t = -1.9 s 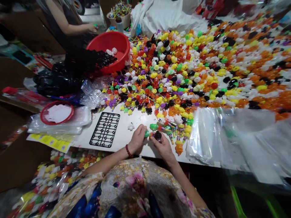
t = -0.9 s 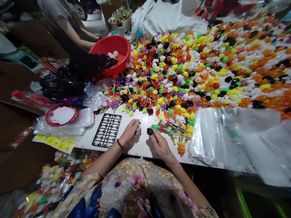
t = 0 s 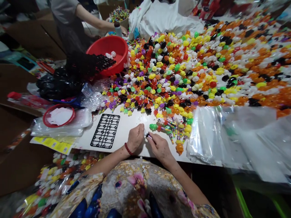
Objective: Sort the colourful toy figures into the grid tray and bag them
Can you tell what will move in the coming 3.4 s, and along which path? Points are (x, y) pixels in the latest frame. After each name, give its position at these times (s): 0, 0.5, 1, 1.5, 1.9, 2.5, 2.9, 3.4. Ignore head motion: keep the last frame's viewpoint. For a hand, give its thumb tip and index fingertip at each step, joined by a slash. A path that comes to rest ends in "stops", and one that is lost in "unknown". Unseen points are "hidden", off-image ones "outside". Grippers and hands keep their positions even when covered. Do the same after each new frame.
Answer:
white ghost figure: (145, 134) (163, 120) hidden hidden hidden hidden hidden hidden
black spider stick toy: (147, 136) (168, 124) hidden hidden hidden hidden hidden hidden
round black toy figure: hidden hidden (147, 112) (135, 123) (130, 124) (136, 127) (139, 129) (154, 120)
small yellow stick toy: hidden hidden hidden hidden (139, 111) (140, 126) (141, 132) hidden
left hand: (143, 124)/(142, 133) (143, 117)/(144, 121) (148, 115)/(149, 111) (135, 120)/(135, 121) (130, 117)/(131, 121) (135, 120)/(136, 126) (136, 122)/(137, 128) (132, 115)/(132, 110)
right hand: (148, 138)/(144, 134) (169, 128)/(166, 121) (152, 126)/(149, 119) (149, 113)/(144, 111) (141, 113)/(139, 113) (143, 127)/(140, 128) (141, 131)/(139, 135) (158, 123)/(157, 115)

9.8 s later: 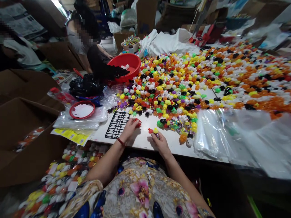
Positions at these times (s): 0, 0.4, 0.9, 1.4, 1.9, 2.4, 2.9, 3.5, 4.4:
red toy figure: (138, 124) (145, 132) (146, 135) (147, 138) (150, 138) hidden hidden (199, 125) (199, 125)
round yellow toy figure: (156, 131) (155, 136) (154, 138) (156, 136) (156, 138) (154, 134) (151, 130) (147, 132) (168, 114)
small red stick toy: (151, 131) (151, 134) (150, 137) (151, 138) (152, 138) hidden hidden (193, 126) (193, 126)
left hand: (139, 120)/(138, 120) (144, 127)/(143, 128) (147, 131)/(145, 132) (149, 132)/(147, 136) (150, 131)/(150, 134) (142, 110)/(142, 107) (143, 111)/(141, 115) (144, 121)/(144, 129) (144, 123)/(145, 128)
right hand: (150, 133)/(151, 136) (151, 137)/(151, 139) (152, 140)/(150, 141) (152, 139)/(152, 142) (155, 140)/(151, 140) unknown

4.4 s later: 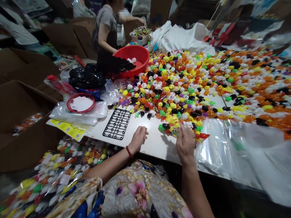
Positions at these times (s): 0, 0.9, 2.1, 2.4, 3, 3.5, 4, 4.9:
black spider stick toy: (149, 116) (155, 130) (157, 141) (175, 128) hidden hidden hidden hidden
white toy figure: hidden (153, 114) (154, 140) (170, 123) hidden hidden hidden hidden
green toy figure: hidden hidden hidden hidden hidden hidden (156, 117) (155, 131)
small orange stick toy: hidden hidden hidden hidden hidden hidden (165, 126) (157, 135)
left hand: (145, 126)/(146, 131) (151, 117)/(154, 114) (156, 138)/(153, 142) (156, 126)/(157, 126) (155, 120)/(155, 120) (162, 118)/(166, 113) (159, 115)/(156, 115) (155, 126)/(152, 132)
right hand: (177, 130)/(176, 124) (154, 133)/(154, 123) (156, 142)/(155, 144) (176, 131)/(174, 127) (164, 122)/(161, 117) (169, 122)/(169, 114) (167, 129)/(165, 121) (157, 137)/(155, 131)

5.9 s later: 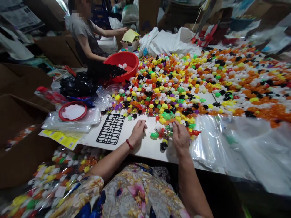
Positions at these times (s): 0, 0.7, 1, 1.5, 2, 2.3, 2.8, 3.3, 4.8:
black spider stick toy: hidden hidden hidden (141, 125) (142, 131) (142, 135) (150, 132) (151, 136) (149, 144)
orange pumpkin figure: hidden hidden hidden hidden hidden hidden (142, 121) (145, 136) (147, 142)
left hand: (145, 121)/(145, 123) (134, 109)/(132, 108) (125, 109)/(123, 104) (143, 106)/(144, 104) (145, 104)/(143, 105) (145, 112)/(144, 113) (142, 113)/(144, 118) (148, 128)/(147, 135) (151, 130)/(146, 140)
right hand: (173, 125)/(171, 122) (139, 119)/(134, 115) (136, 118)/(132, 117) (141, 128)/(140, 123) unknown

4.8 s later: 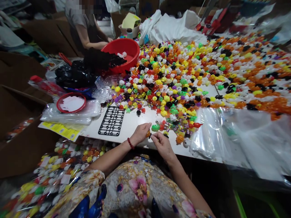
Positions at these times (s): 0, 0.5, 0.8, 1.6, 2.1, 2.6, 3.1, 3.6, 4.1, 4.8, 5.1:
black spider stick toy: (151, 135) (170, 117) hidden hidden hidden hidden hidden hidden hidden hidden hidden
round black toy figure: (139, 113) (138, 113) (140, 116) (171, 121) (170, 119) (161, 128) (191, 119) (169, 128) (174, 126) hidden hidden
yellow figure on stick: hidden hidden hidden hidden (147, 114) (145, 123) (180, 108) hidden hidden hidden hidden
round yellow toy figure: hidden hidden hidden hidden hidden hidden hidden hidden (167, 95) (156, 121) (155, 124)
left hand: (153, 122)/(148, 132) (143, 115)/(143, 117) (143, 119)/(143, 117) (165, 117)/(168, 114) (148, 112)/(146, 114) (147, 119)/(146, 121) (149, 112)/(146, 113) (164, 99)/(167, 97) (169, 100)/(170, 96) (160, 121)/(157, 119) (159, 123)/(156, 123)
right hand: (151, 136)/(152, 140) (171, 120)/(170, 117) (155, 127)/(151, 119) (169, 122)/(169, 115) (169, 121)/(169, 113) (161, 128)/(158, 119) (185, 120)/(191, 111) (167, 130)/(168, 119) (172, 129)/(175, 119) (164, 130)/(162, 122) (162, 131)/(159, 125)

